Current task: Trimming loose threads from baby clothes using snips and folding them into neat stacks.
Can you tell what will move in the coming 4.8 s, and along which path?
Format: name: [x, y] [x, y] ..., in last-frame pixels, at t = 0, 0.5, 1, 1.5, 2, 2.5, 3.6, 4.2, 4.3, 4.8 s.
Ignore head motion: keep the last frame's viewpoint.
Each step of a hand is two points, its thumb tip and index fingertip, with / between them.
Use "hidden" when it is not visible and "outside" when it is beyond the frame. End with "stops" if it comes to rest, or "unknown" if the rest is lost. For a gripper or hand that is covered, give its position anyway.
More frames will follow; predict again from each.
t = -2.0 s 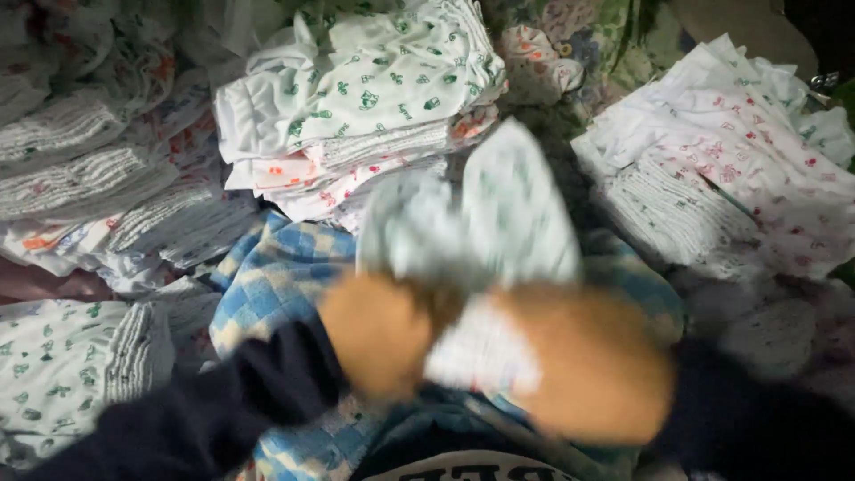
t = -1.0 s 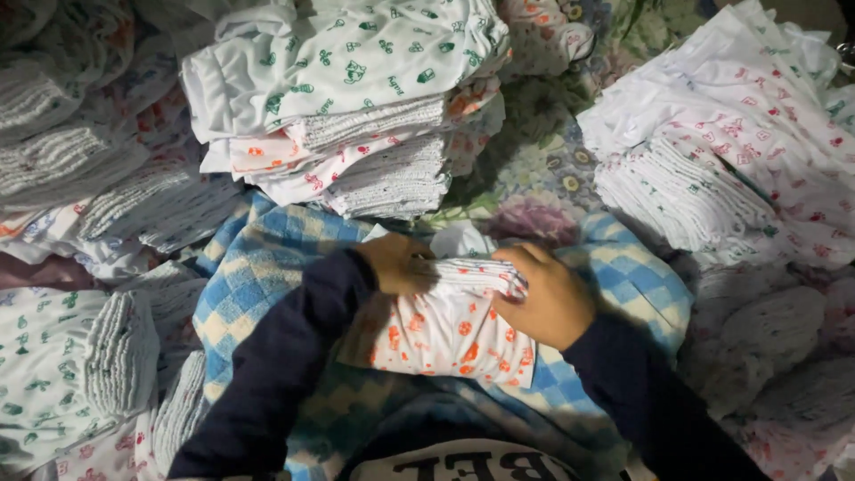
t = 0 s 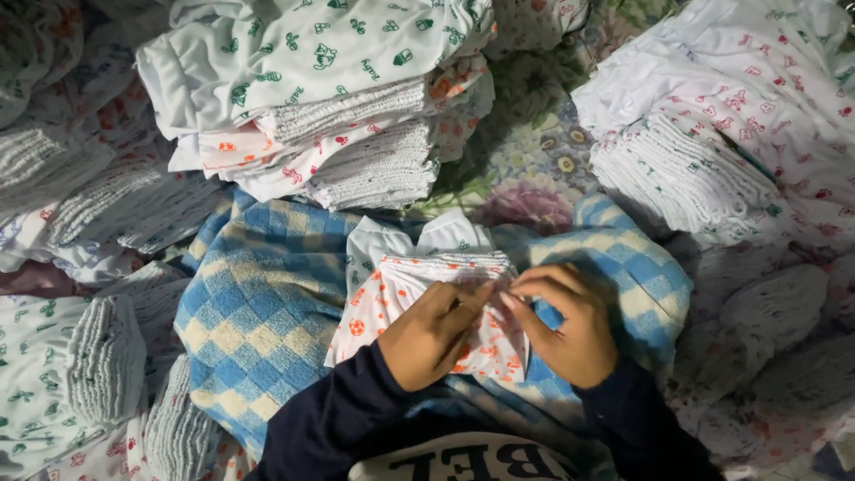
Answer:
left hand: [475, 323]/[496, 298] [457, 337]/[482, 293] [452, 338]/[478, 291] [463, 320]/[484, 287] [465, 320]/[483, 290] [461, 326]/[482, 289] [453, 332]/[478, 284] [443, 324]/[461, 282] [444, 324]/[462, 280] [454, 318]/[476, 278]
right hand: [509, 298]/[512, 297] [510, 291]/[515, 286] [505, 286]/[509, 266] [482, 312]/[483, 296] [483, 310]/[483, 296] [478, 322]/[483, 303] [477, 308]/[484, 300] [466, 309]/[476, 277] [470, 308]/[477, 278] [494, 299]/[485, 263]

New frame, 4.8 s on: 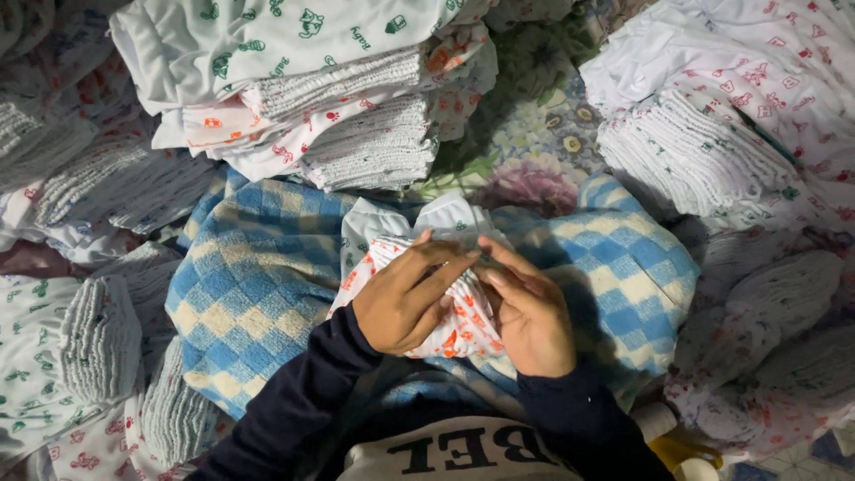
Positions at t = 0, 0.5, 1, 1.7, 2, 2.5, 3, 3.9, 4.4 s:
left hand: [450, 297]/[474, 256] [434, 311]/[464, 267] [430, 316]/[457, 268] [435, 310]/[463, 259] [443, 310]/[469, 260] [436, 294]/[467, 249] [412, 320]/[452, 268] [434, 315]/[460, 256] [425, 312]/[454, 260]
right hand: [494, 278]/[485, 240] [496, 249]/[499, 218] [488, 260]/[486, 252] [483, 280]/[491, 248] [471, 288]/[489, 252] [511, 265]/[489, 230] [491, 247]/[488, 236] [471, 284]/[481, 239] [462, 293]/[480, 233]

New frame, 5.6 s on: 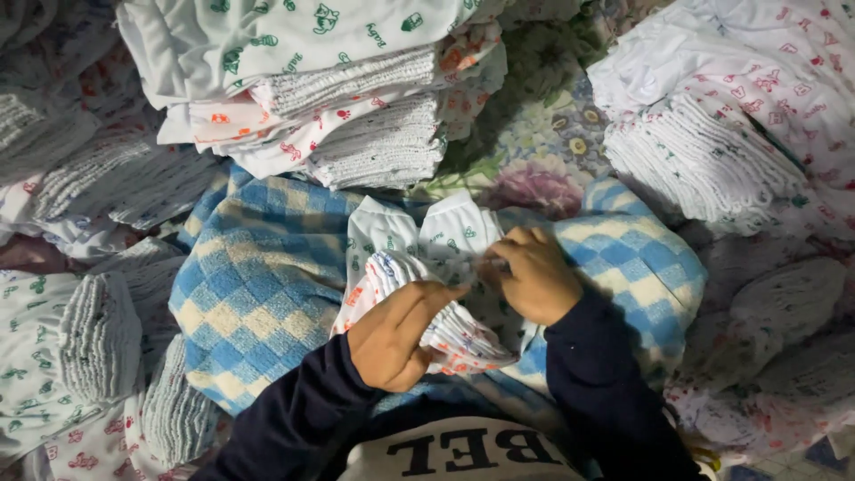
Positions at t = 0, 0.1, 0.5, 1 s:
left hand: [421, 345]/[463, 287] [435, 347]/[450, 288] stops
right hand: [478, 273]/[489, 263] [486, 280]/[488, 265] [499, 278]/[494, 251] [499, 280]/[496, 249]

